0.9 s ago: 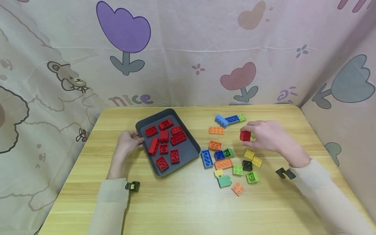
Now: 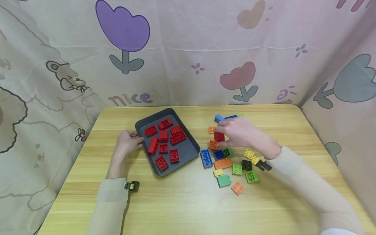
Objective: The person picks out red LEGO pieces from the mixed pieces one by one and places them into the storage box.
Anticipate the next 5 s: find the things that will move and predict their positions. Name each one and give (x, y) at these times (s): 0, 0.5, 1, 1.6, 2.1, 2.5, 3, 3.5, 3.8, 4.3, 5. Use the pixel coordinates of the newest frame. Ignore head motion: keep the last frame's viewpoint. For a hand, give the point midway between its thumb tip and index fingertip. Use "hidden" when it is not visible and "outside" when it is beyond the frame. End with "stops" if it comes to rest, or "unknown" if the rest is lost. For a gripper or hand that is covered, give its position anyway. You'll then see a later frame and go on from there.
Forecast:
red LEGO brick: (219, 136) (208, 137) (196, 140) (188, 146) (185, 150) stops
right hand: (214, 141) (201, 141) (189, 144) (182, 150) (179, 153) (178, 154) (177, 154) (177, 153) (177, 150) (184, 143) unknown

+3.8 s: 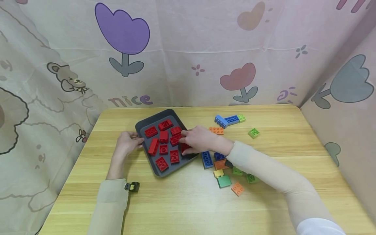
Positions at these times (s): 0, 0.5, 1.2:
right hand: (177, 150) (184, 144) unknown

